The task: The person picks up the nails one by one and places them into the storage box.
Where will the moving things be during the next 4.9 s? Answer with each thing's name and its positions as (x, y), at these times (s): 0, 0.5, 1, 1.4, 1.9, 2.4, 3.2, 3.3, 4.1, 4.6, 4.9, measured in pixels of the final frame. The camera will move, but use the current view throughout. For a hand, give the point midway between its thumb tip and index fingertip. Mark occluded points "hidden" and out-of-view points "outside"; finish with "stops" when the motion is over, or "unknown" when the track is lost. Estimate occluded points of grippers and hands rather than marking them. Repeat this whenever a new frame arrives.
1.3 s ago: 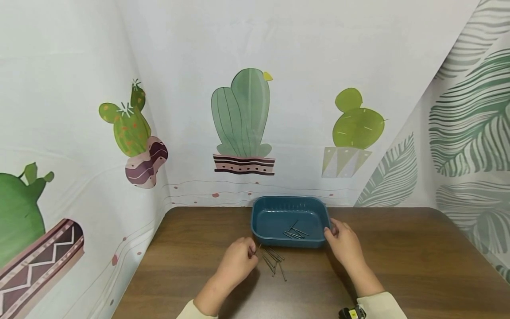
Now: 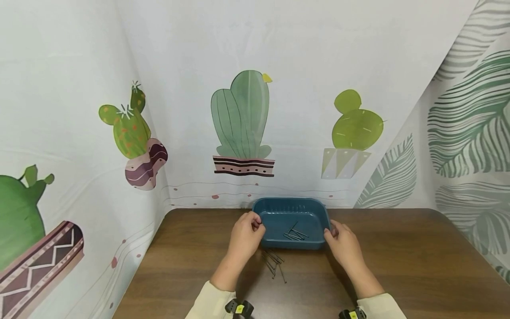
thin metal nail: (258, 225) (259, 223) (272, 230) (282, 235) stops
left hand: (263, 226) (263, 225) (266, 217) (265, 212) (265, 213) (267, 216) (270, 234) (270, 238) (273, 264) (270, 272) (270, 273)

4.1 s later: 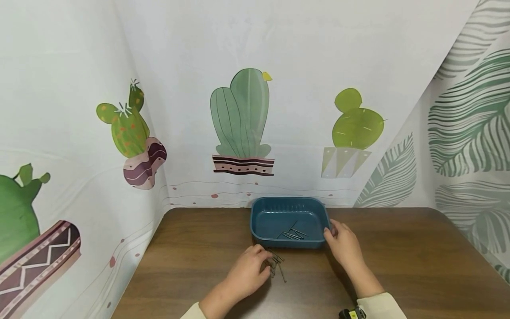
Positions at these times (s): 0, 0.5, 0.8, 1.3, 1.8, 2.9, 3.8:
thin metal nail: (269, 266) (269, 266) (269, 266) (268, 268) (268, 268) (267, 263) (267, 248)
left hand: (272, 263) (270, 272) (269, 272) (268, 274) (268, 274) (267, 266) (270, 251)

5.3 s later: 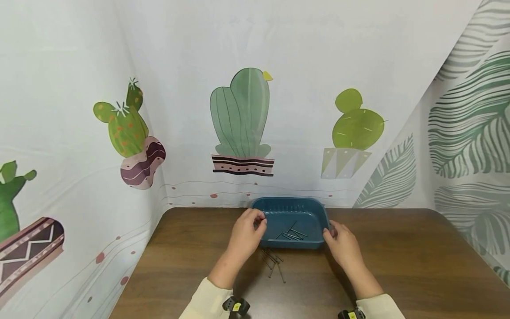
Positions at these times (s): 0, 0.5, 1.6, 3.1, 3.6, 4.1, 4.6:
thin metal nail: (261, 221) (261, 223) (277, 233) stops
left hand: (267, 222) (267, 224) (267, 215) (271, 242) (271, 255) (276, 266) (281, 274)

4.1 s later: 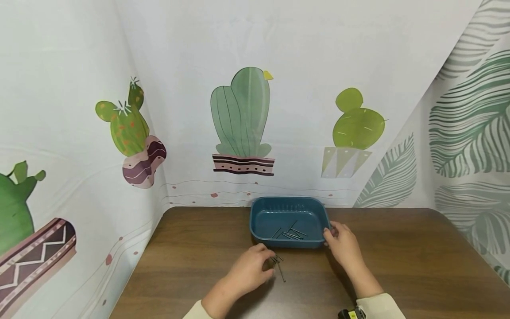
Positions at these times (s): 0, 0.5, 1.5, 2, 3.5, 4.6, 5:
thin metal nail: hidden hidden (272, 269) (272, 269) (275, 265) (279, 251) (274, 235)
left hand: (276, 265) (281, 273) (274, 277) (274, 276) (274, 275) (281, 265) (278, 246)

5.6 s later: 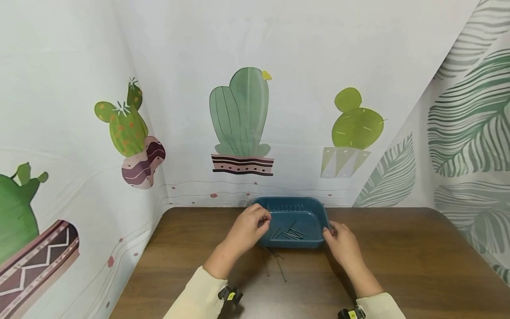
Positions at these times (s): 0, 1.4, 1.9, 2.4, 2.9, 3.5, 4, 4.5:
thin metal nail: (268, 213) (280, 233) stops
left hand: (272, 222) (269, 217) (270, 226) (270, 238) (272, 253) (270, 273) (267, 276) (263, 275)

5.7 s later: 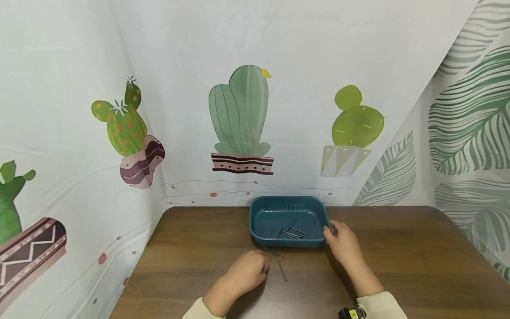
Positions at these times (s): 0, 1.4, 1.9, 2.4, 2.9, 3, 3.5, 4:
thin metal nail: hidden (268, 252) (269, 238) (270, 217) (266, 208) (266, 208) (266, 206) hidden
left hand: (263, 274) (269, 273) (272, 257) (274, 234) (271, 224) (270, 223) (272, 220) (277, 219)

